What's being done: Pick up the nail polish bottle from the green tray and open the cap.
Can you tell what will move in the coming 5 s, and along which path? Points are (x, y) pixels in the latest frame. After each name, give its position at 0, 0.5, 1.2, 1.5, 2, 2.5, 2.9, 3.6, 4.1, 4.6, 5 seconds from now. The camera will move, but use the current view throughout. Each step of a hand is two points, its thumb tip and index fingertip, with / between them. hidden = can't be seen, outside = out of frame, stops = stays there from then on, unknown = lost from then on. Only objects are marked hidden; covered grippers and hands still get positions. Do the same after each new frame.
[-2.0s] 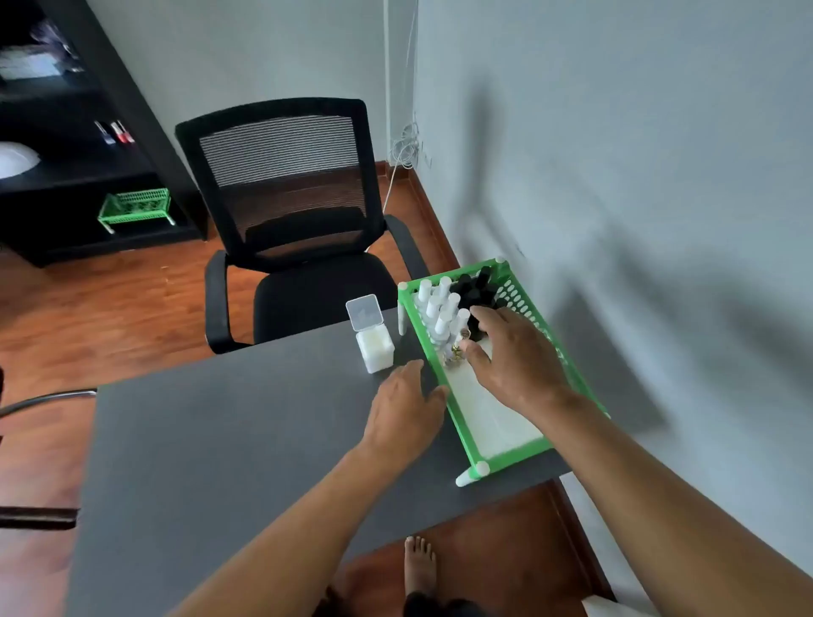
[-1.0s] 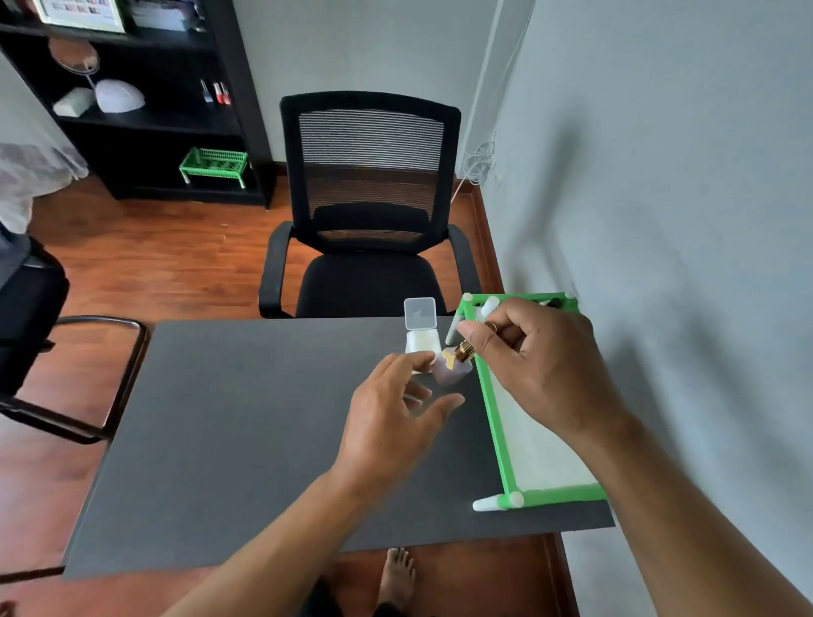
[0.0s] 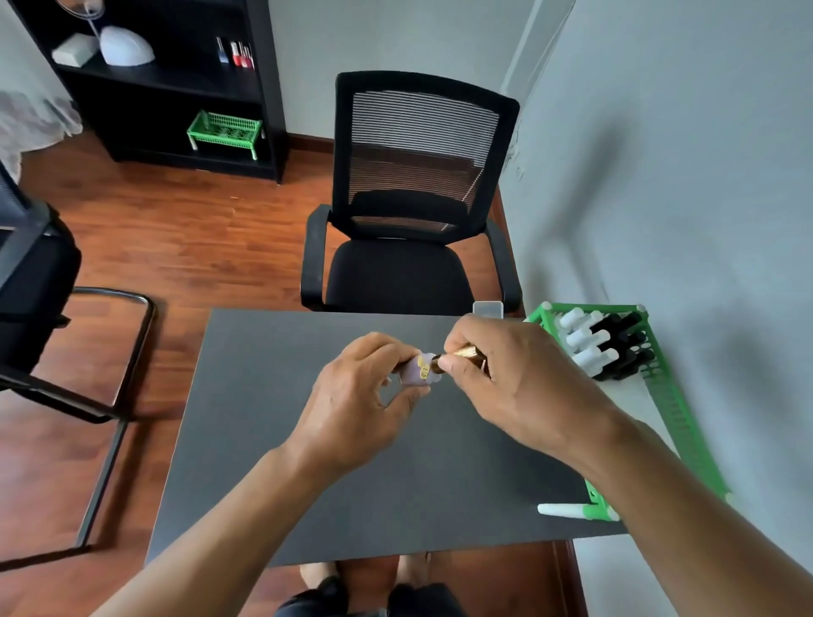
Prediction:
lilac nail polish bottle: (418, 370) (402, 373) (419, 371) (421, 369) (425, 359) (419, 350) (414, 348) (417, 337) (420, 340) (409, 331) (371, 350)
gold nail polish brush cap: (459, 357) (432, 361) (471, 362) (483, 358) (494, 348) (486, 330) (477, 324) (459, 317) (474, 324) (506, 298) (437, 345)
left hand: (420, 384)/(415, 371) (402, 385)/(401, 367) (417, 381)/(410, 363) (423, 379)/(415, 358) (425, 370)/(418, 347) (415, 362)/(411, 338) (410, 360)/(405, 333) (413, 350)/(406, 323) (416, 355)/(409, 325) (410, 345)/(403, 322) (374, 366)/(372, 340)
right hand: (441, 356)/(458, 354) (430, 362)/(441, 361) (468, 357)/(471, 367) (479, 357)/(476, 359) (490, 359)/(484, 352) (486, 355)/(477, 337) (481, 349)/(473, 332) (479, 313)/(492, 348) (497, 320)/(502, 353) (530, 326)/(503, 315) (427, 367)/(428, 358)

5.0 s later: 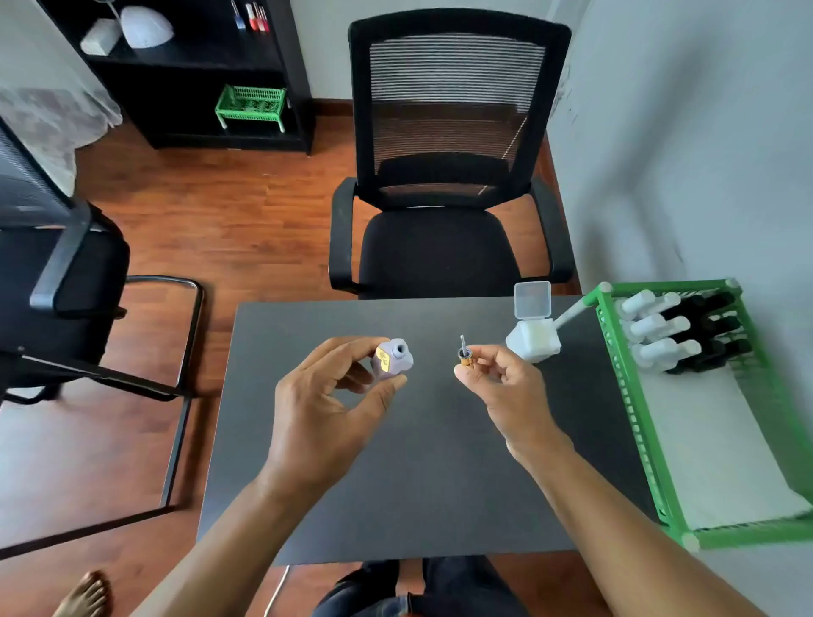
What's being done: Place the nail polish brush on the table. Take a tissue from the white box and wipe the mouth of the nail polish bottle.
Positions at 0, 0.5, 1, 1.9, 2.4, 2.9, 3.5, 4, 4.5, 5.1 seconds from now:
lilac nail polish bottle: (391, 359) (373, 381) (380, 397) (386, 397) (387, 395) (386, 409) (388, 408) (391, 392) (395, 382) (393, 378)
gold nail polish brush cap: (466, 356) (434, 354) stops
left hand: (395, 380)/(389, 352) (378, 401)/(371, 374) (389, 421)/(382, 393) (390, 425)/(389, 391) (399, 421)/(393, 390) (391, 439)/(394, 405) (390, 438)/(393, 401) (393, 422)/(397, 386) (406, 409)/(399, 375) (396, 406)/(395, 368)
right hand: (459, 368)/(460, 358) (426, 363)/(433, 357) (524, 370)/(528, 362) (555, 342)/(560, 335) (555, 345)/(555, 342) (541, 369)/(541, 365) (544, 349)/(547, 345) (542, 356)/(545, 351) (543, 365)/(542, 360) (550, 352)/(540, 351)

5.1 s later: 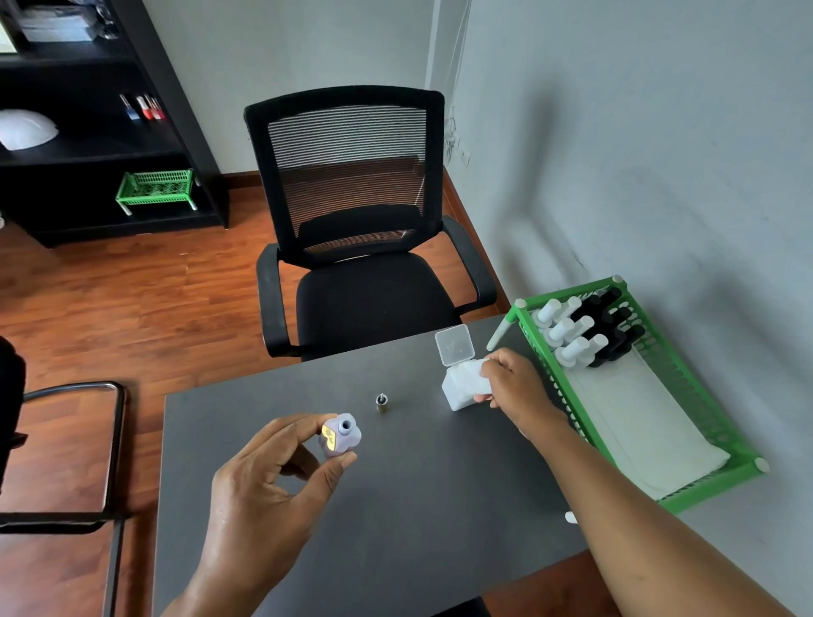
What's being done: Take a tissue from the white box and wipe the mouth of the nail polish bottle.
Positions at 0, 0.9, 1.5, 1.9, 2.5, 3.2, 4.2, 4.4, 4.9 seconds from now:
lilac nail polish bottle: (339, 435) (350, 445) (380, 444) (429, 426) (535, 423) (590, 406) (610, 413) (617, 423) (625, 452)
white tissue pad: (473, 378) (446, 373) (394, 425) (454, 406) (580, 416) (650, 398) (667, 422) (649, 441) (732, 478)
left hand: (348, 463)/(340, 425) (359, 469)/(355, 437) (394, 472)/(386, 438) (448, 456)/(439, 414) (546, 451)/(543, 410) (605, 441)/(604, 393) (640, 449)/(610, 399) (662, 465)/(627, 409) (661, 486)/(626, 437)
right hand: (489, 371)/(481, 372) (461, 371)/(453, 364) (428, 450)/(400, 418) (489, 453)/(453, 418) (611, 409)/(554, 393) (685, 403)/(623, 377) (684, 419)/(660, 426) (679, 461)/(645, 415) (776, 487)/(712, 460)

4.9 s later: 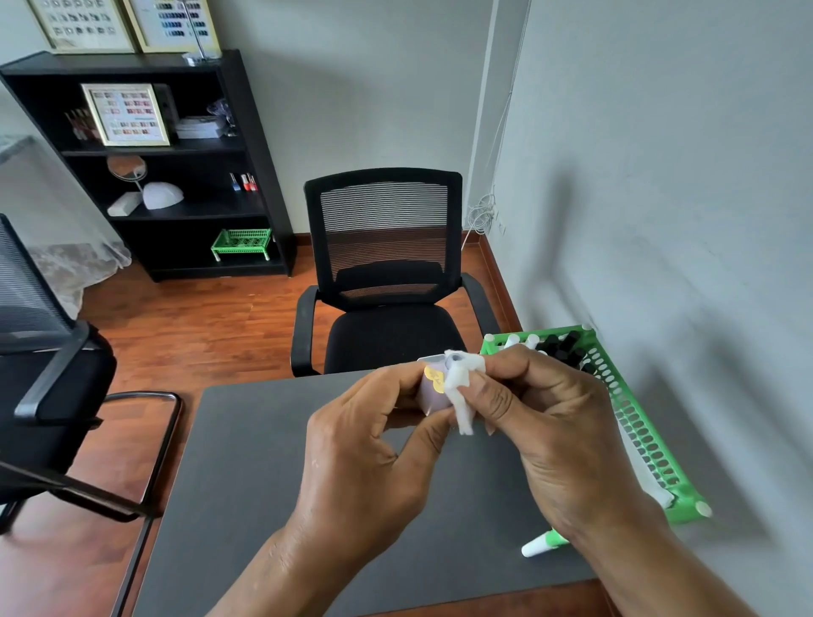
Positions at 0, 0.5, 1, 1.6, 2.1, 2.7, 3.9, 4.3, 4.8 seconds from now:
lilac nail polish bottle: (437, 385) (445, 383) (470, 386) (468, 392) (472, 391) (457, 383) (463, 400) (459, 393) (475, 403)
white tissue pad: (462, 382) (476, 371) (494, 360) (492, 360) (489, 360) (477, 358) (485, 391) (493, 383) (512, 350)
left hand: (455, 408)/(442, 378) (460, 405)/(453, 368) (470, 405)/(485, 381) (468, 423)/(455, 383) (466, 406)/(474, 384) (467, 402)/(470, 386) (465, 385)/(488, 423) (467, 411)/(483, 403) (468, 402)/(494, 429)
right hand: (475, 382)/(463, 377) (493, 376)/(465, 366) (497, 355)/(476, 367) (518, 368)/(480, 343) (506, 385)/(494, 343) (491, 379)/(472, 358) (496, 398)/(486, 381) (506, 391)/(501, 385) (536, 359)/(497, 365)

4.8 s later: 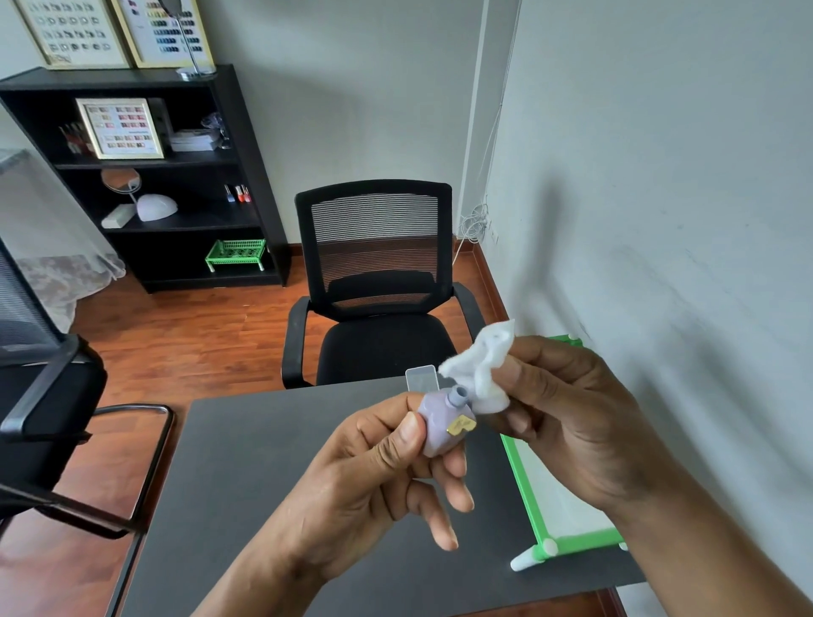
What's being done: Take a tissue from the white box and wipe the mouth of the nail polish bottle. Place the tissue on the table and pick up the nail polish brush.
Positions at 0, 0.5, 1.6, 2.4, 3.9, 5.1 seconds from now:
lilac nail polish bottle: (445, 420) (446, 408) (444, 415) (449, 404) (218, 463) (222, 427)
gold nail polish brush cap: hidden hidden hidden hidden (279, 413) (279, 395)
white tissue pad: (481, 366) (470, 368) (472, 385) (473, 367) (330, 504) (330, 504)
left hand: (436, 419)/(464, 445) (434, 401)/(455, 434) (448, 426)/(465, 435) (449, 414)/(468, 418) (198, 472)/(233, 471) (222, 450)/(233, 420)
right hand: (501, 375)/(467, 381) (487, 368)/(468, 388) (481, 392)/(462, 390) (474, 381)/(465, 395) (354, 470)/(365, 495) (294, 421)/(295, 397)

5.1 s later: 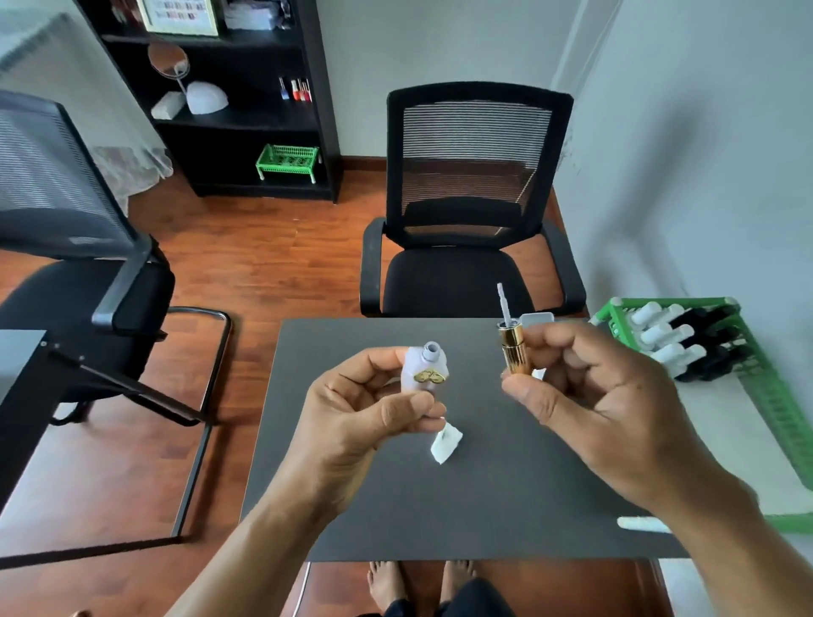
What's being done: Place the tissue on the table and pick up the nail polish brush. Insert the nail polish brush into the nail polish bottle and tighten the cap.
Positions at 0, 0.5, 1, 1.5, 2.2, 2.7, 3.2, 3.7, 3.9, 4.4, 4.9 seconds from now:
lilac nail polish bottle: (424, 373) (425, 384) (412, 393) (416, 382) (421, 365) (412, 365) (411, 366) (422, 370) (426, 374) (495, 378) (713, 401)
gold nail polish brush cap: (513, 347) (554, 371) (524, 378) (457, 372) (461, 346) (445, 339) (445, 342) (458, 342) (462, 345) (544, 358) (802, 391)
left hand: (437, 402)/(429, 365) (431, 420)/(425, 380) (415, 428)/(414, 392) (420, 419)/(422, 379) (424, 398)/(426, 361) (417, 396)/(416, 358) (418, 398)/(420, 360) (427, 397)/(427, 363) (430, 402)/(433, 367) (499, 410)/(513, 373) (680, 421)/(685, 396)
right hand: (521, 380)/(515, 349) (575, 389)/(559, 354) (547, 404)/(530, 372) (484, 393)/(453, 372) (450, 354)/(487, 340) (431, 351)/(474, 339) (440, 358)/(466, 340) (458, 356)/(465, 349) (459, 363)/(466, 356) (546, 377)/(547, 362) (766, 398)/(776, 385)

